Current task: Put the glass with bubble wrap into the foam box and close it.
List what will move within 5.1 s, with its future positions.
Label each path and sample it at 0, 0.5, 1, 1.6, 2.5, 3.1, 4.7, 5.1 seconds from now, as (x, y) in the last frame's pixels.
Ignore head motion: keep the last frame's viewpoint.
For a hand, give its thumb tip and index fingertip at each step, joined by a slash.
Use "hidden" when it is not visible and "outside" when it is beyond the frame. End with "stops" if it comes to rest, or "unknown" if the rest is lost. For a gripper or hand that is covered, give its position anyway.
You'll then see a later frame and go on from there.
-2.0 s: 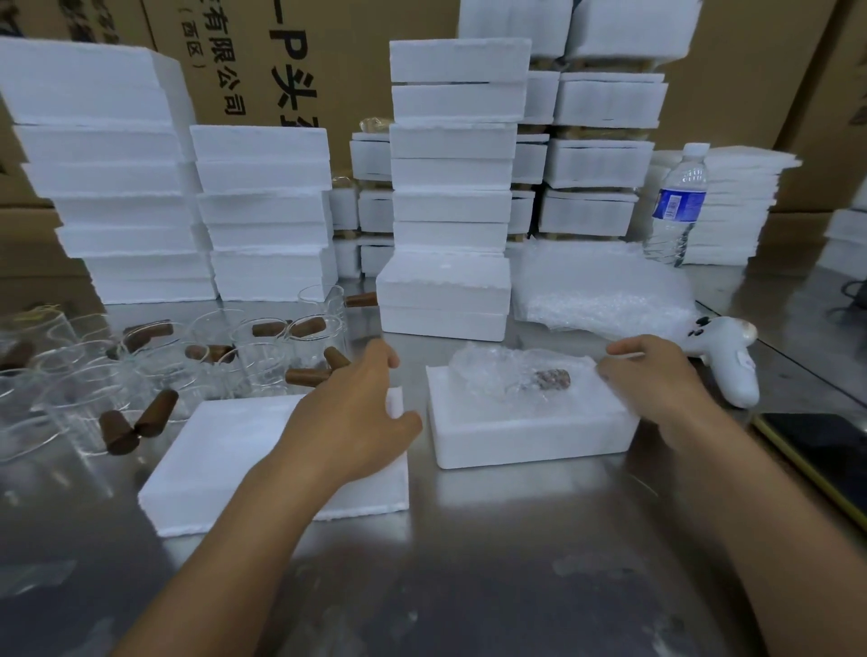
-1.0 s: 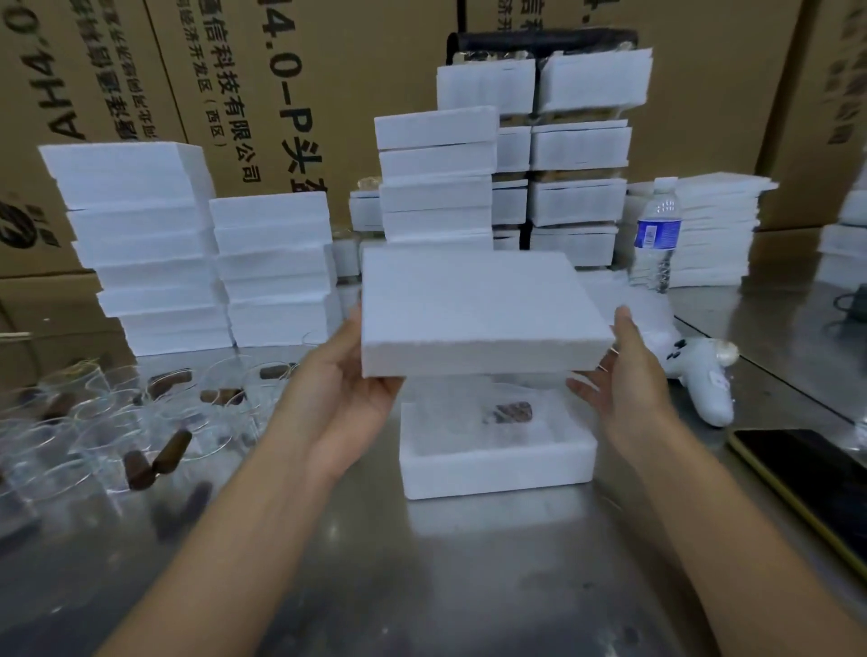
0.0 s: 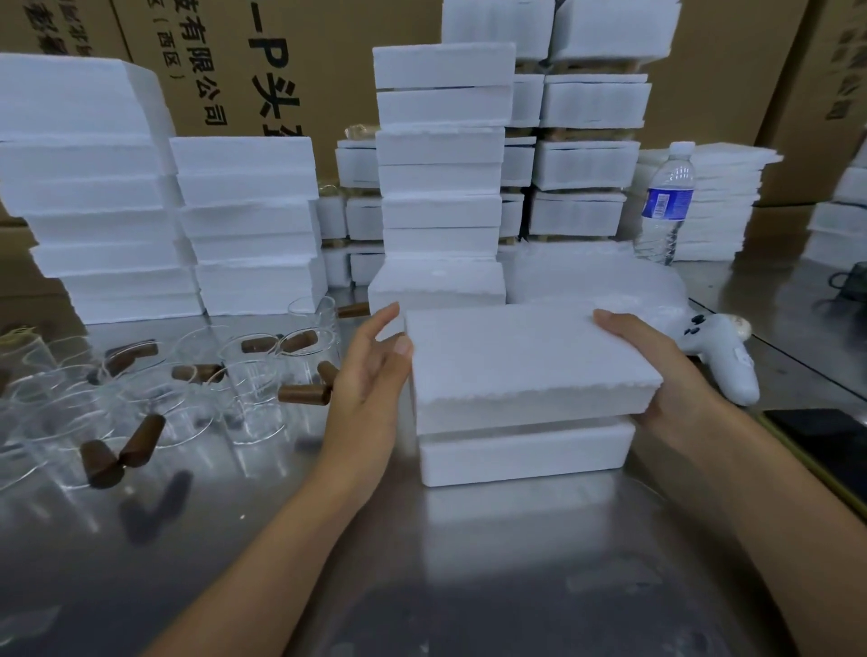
white foam box lid: (526, 366) (524, 369) (529, 382) (501, 381) (491, 369) (512, 351) (436, 222) (436, 222)
white foam box base: (526, 451) (526, 451) (523, 453) (495, 453) (489, 443) (506, 422) (419, 262) (419, 262)
left hand: (412, 338)/(413, 306) (409, 347)/(418, 310) (420, 353)/(428, 332) (413, 351)/(405, 319) (396, 364)/(388, 329) (385, 337)/(399, 309) unknown
right hand: (589, 314)/(566, 327) (580, 327)/(554, 341) (577, 336)/(568, 352) (555, 342)/(543, 357) (556, 346)/(531, 345) (573, 328)/(544, 327) unknown

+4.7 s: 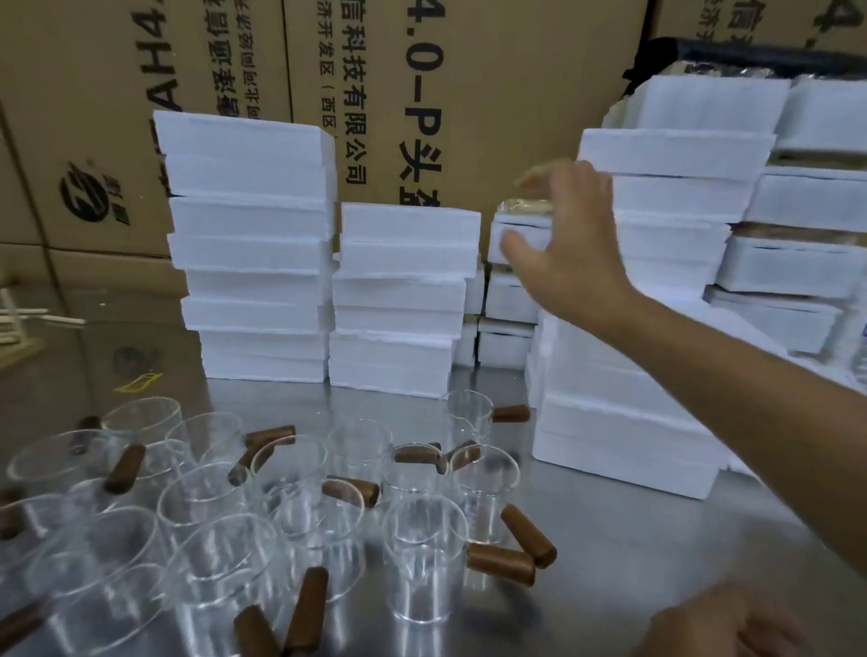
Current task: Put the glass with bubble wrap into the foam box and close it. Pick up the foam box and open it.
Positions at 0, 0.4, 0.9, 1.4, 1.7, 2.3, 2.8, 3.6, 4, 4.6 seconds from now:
white foam box upper half: (410, 224) (410, 224) hidden hidden hidden hidden hidden outside outside outside
white foam box lower half: (409, 257) (409, 257) hidden hidden hidden hidden hidden outside outside outside

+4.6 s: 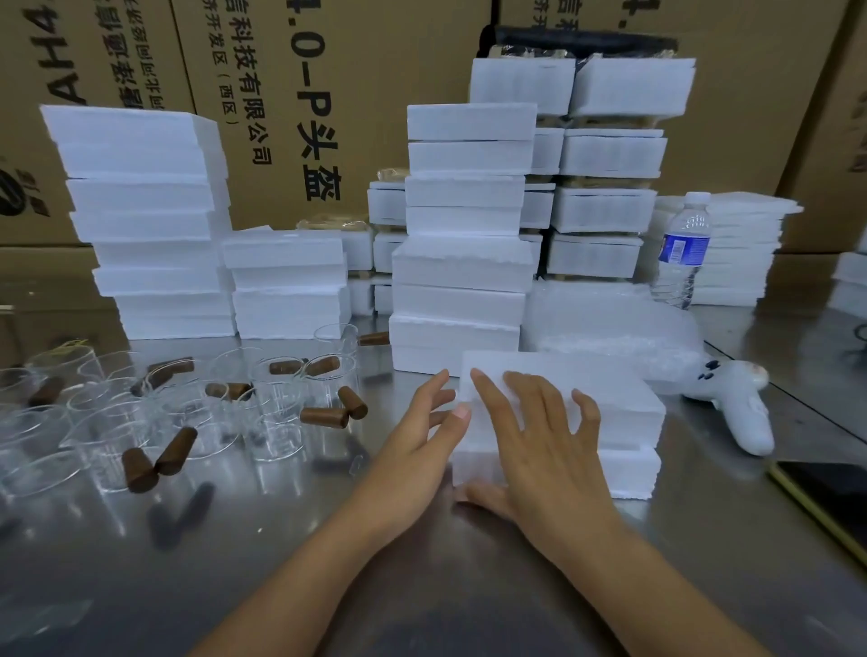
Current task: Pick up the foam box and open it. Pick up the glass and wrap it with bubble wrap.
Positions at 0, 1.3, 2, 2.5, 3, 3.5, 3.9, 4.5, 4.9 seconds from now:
white foam box upper half: (562, 400) (462, 305) (183, 345) (205, 366) stops
white foam box lower half: (562, 467) (514, 452) stops
glass cup with wooden handle: (327, 382) (327, 382) (327, 382) (327, 382) (363, 362) (399, 343) (429, 350) (411, 370) (413, 367)
left hand: (462, 406)/(459, 361) (432, 380)/(404, 334) (239, 336)/(143, 367) (237, 347)/(152, 384) (338, 342)/(339, 352) (364, 360)/(371, 375) (383, 332)/(413, 339) (408, 354)/(424, 346) (393, 358)/(431, 343)
right hand: (460, 509)/(487, 387) (543, 394)/(592, 306) (535, 395)/(565, 334) (516, 399)/(510, 366) (332, 376)/(339, 401) (417, 336)/(424, 375) (479, 330)/(452, 382) (590, 346)/(593, 321) (574, 348)/(579, 303)

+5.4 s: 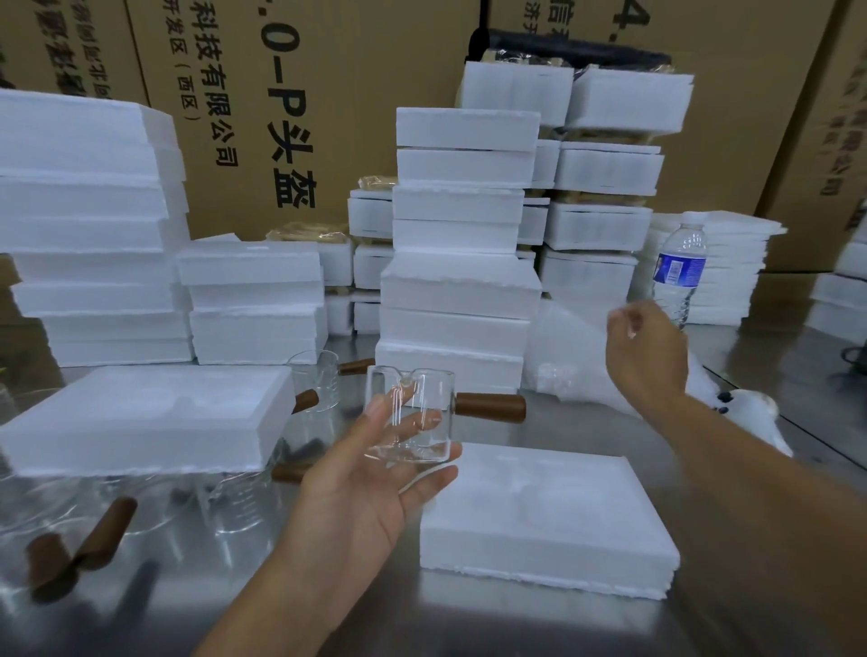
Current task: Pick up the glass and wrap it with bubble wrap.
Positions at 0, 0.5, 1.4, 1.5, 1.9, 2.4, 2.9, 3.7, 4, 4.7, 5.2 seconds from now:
glass cup with wooden handle: (410, 413) (313, 358) (424, 437) (429, 441) (547, 351) (571, 332) (573, 335) (600, 350) (578, 363) (578, 337) (541, 375)
clear bubble wrap bag: (603, 352) (544, 383) (455, 534) (455, 534) (455, 534) (455, 534) (502, 514) (482, 508) (482, 494) (455, 490) (452, 490)
left hand: (403, 419)/(435, 391) (263, 351)/(341, 336) (428, 450)/(432, 380) (438, 459)/(436, 384) (509, 468)/(480, 406) (552, 473)/(520, 457) (570, 546)/(507, 540) (509, 481)/(509, 505) (503, 442)/(505, 454) (454, 443)/(470, 411) (472, 444)/(465, 452)
right hand: (621, 307)/(617, 313) (492, 406)/(475, 411) (490, 464)/(466, 414) (491, 461)/(467, 429) (590, 390)/(574, 371) (600, 375)/(601, 354) (604, 378)/(597, 362) (619, 386)/(605, 415) (598, 400)/(583, 417) (597, 378)/(587, 385) (582, 406)/(561, 411)

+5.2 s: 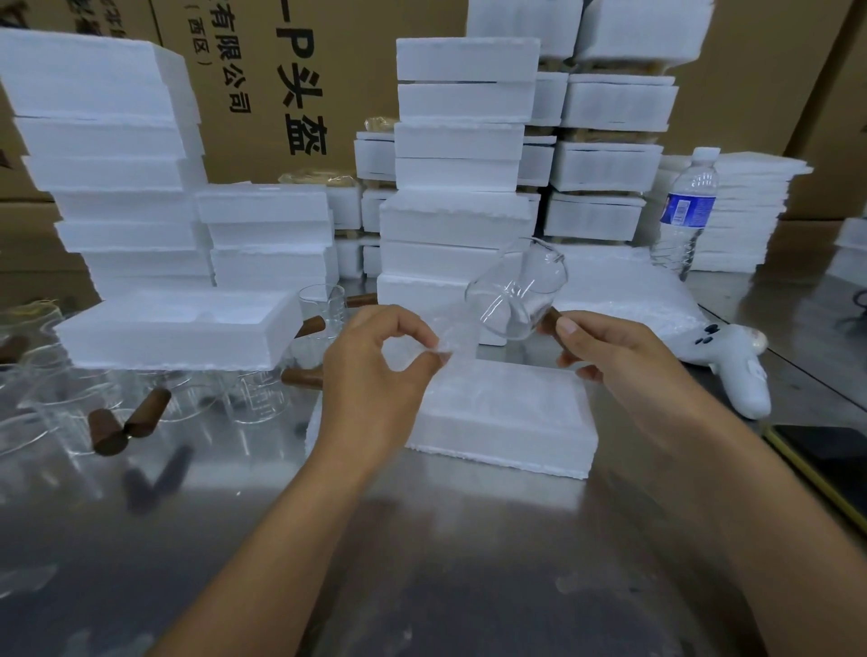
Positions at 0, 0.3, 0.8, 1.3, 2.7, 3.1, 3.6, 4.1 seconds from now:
glass cup with wooden handle: (516, 289) (508, 319) (503, 332) (482, 318) (467, 314) (471, 311) (475, 312) (466, 322)
clear bubble wrap bag: (427, 379) (424, 383) (415, 409) (421, 418) (423, 281) (444, 310) (461, 344) (452, 358)
left hand: (450, 347)/(438, 346) (454, 353)/(440, 361) (489, 381)/(486, 371) (476, 333)/(446, 332) (472, 309)/(451, 263) (367, 259)/(327, 259) (405, 318)/(393, 308) (393, 301)/(414, 298)
right hand: (553, 318)/(532, 321) (550, 338)/(530, 340) (542, 347)/(530, 355) (518, 345)/(500, 355) (487, 360)/(495, 365) (496, 355)/(500, 337) (550, 371)/(511, 372) (517, 376)/(513, 397)

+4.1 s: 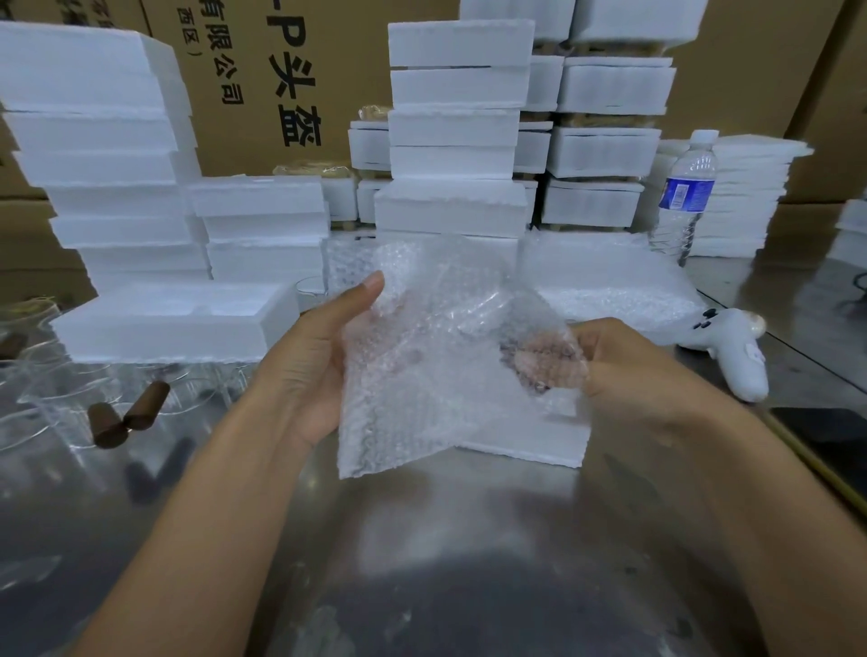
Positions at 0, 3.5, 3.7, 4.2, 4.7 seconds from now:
glass cup with wooden handle: (461, 309) (410, 307) (369, 276) (428, 304) (484, 355)
clear bubble wrap bag: (447, 345) (485, 315) (435, 234) (497, 254) (569, 292)
left hand: (386, 289)/(409, 286) (390, 273)/(425, 259) (340, 273)/(380, 239) (437, 305)/(433, 264) (536, 392)/(492, 300)
right hand: (512, 362)/(509, 384) (549, 275)/(514, 287) (597, 244)/(586, 252) (550, 281)/(543, 289) (562, 315)/(570, 306)

